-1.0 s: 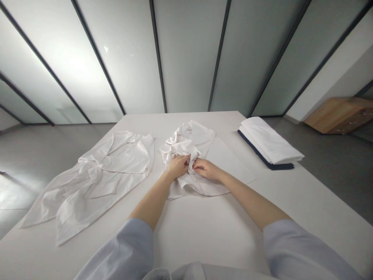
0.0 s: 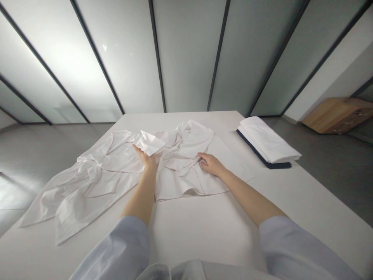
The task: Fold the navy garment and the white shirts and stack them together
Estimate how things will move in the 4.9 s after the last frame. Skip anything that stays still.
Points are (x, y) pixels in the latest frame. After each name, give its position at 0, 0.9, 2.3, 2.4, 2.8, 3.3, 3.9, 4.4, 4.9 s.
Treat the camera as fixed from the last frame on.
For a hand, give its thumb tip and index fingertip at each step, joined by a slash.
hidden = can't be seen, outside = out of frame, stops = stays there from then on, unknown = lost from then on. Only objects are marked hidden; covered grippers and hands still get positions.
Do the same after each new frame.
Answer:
white button-up shirt: (188, 159) (190, 159) (196, 165) (195, 168) (194, 167) (195, 174) (195, 191) (193, 190) (194, 187)
left hand: (150, 145)/(143, 140) (175, 154)/(172, 150) (176, 151)/(170, 151) (177, 152)/(171, 148) (176, 146)/(170, 143) (185, 152)/(182, 145) (182, 165)/(177, 153) (188, 148)/(184, 144) (187, 151)/(182, 142)
right hand: (202, 163)/(195, 156) (221, 147)/(215, 149) (215, 158)/(221, 158) (212, 156)/(214, 154) (206, 155)/(210, 149) (206, 155)/(208, 150) (214, 154)/(217, 153) (200, 142)/(199, 142) (197, 147)/(197, 140)

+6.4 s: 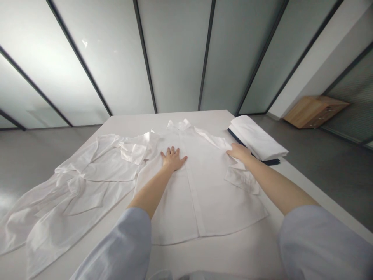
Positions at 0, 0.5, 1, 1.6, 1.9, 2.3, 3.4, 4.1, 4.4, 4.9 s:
white button-up shirt: (191, 170) (190, 169) (191, 170) (189, 170) (190, 171) (189, 170) (189, 170) (188, 173) (188, 175) (187, 179)
right hand: (227, 152)/(229, 147) (232, 128)/(231, 131) (222, 161)/(225, 154) (221, 139)/(221, 143) (218, 146)/(218, 147) (218, 148)/(217, 151) (217, 150)/(216, 153) (202, 162)/(203, 154) (206, 157)/(206, 155) (194, 140)/(200, 134)

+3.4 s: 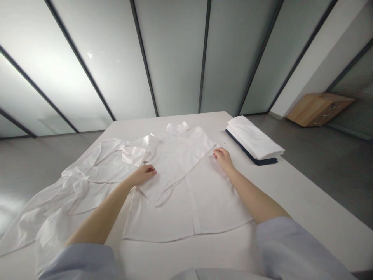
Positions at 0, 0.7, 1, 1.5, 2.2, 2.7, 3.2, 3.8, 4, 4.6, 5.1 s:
white button-up shirt: (187, 171) (187, 174) (187, 176) (186, 180) (187, 171) (186, 172) stops
left hand: (157, 174)/(155, 172) (171, 170)/(170, 161) (173, 167)/(171, 162) (173, 175)/(171, 164) (176, 164)/(172, 155) (178, 168)/(169, 159) (179, 182)/(170, 164) (151, 165)/(144, 156) (151, 166)/(141, 157) (173, 171)/(173, 156) (170, 171)/(170, 158)
right hand: (214, 151)/(213, 153) (201, 163)/(202, 155) (205, 158)/(205, 156) (193, 141)/(199, 135) (192, 160)/(193, 151) (188, 166)/(193, 154) (188, 166)/(193, 154) (192, 164)/(193, 156) (192, 164)/(193, 157) (173, 165)/(172, 154) (208, 145)/(209, 148)

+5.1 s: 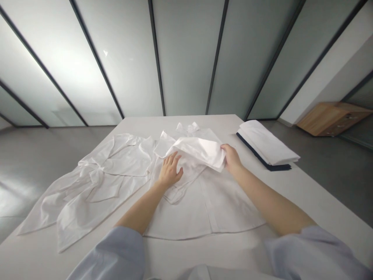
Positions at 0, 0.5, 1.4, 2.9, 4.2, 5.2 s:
white button-up shirt: (195, 171) (196, 172) (195, 171) (198, 178) (199, 173) (198, 188)
left hand: (181, 168)/(182, 156) (175, 168)/(173, 155) (166, 156)/(166, 146) (172, 141)/(171, 137) (176, 153)/(173, 151) (181, 153)/(176, 147)
right hand: (221, 147)/(222, 149) (241, 158)/(241, 159) (230, 160)/(228, 156) (225, 164)/(221, 162) (224, 164)/(224, 157) (204, 158)/(205, 151)

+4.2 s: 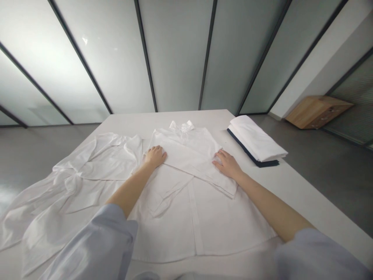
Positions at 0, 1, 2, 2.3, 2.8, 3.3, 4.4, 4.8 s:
white button-up shirt: (189, 173) (188, 188) (187, 203) stops
left hand: (165, 153)/(162, 151) (170, 153)/(166, 146) (169, 145)/(166, 139) (168, 144)/(166, 142) (163, 137)/(167, 139) (166, 144)/(167, 143) (176, 150)/(171, 143) (181, 162)/(176, 155)
right hand: (214, 162)/(214, 155) (194, 156)/(195, 149) (193, 143)/(195, 141) (191, 145)/(191, 144) (195, 139)/(191, 142) (196, 141)/(193, 141) (182, 148)/(185, 142) (184, 150)/(186, 142)

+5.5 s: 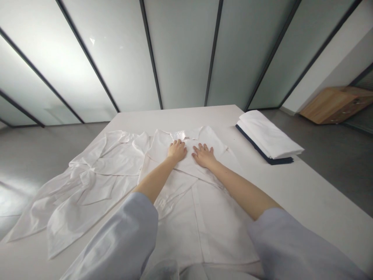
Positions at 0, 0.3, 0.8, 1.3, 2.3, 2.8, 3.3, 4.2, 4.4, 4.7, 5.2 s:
white button-up shirt: (192, 179) (190, 170) (190, 158) (188, 153) stops
left hand: (186, 149)/(184, 146) (188, 159)/(181, 152) (187, 151)/(182, 144) (185, 162)/(179, 156) (187, 171)/(179, 161) (187, 170)/(184, 159) (194, 182)/(191, 173) (193, 176)/(194, 175) (197, 180)/(195, 176) (186, 183)/(193, 176) (148, 186)/(158, 180)
right hand: (192, 155)/(193, 148) (192, 148)/(193, 142) (191, 156)/(194, 149) (191, 150)/(193, 144) (202, 170)/(201, 161) (202, 166)/(202, 158) (202, 169)/(201, 169) (197, 183)/(196, 177) (201, 178)/(198, 175) (207, 178)/(199, 176) (242, 178)/(228, 173)

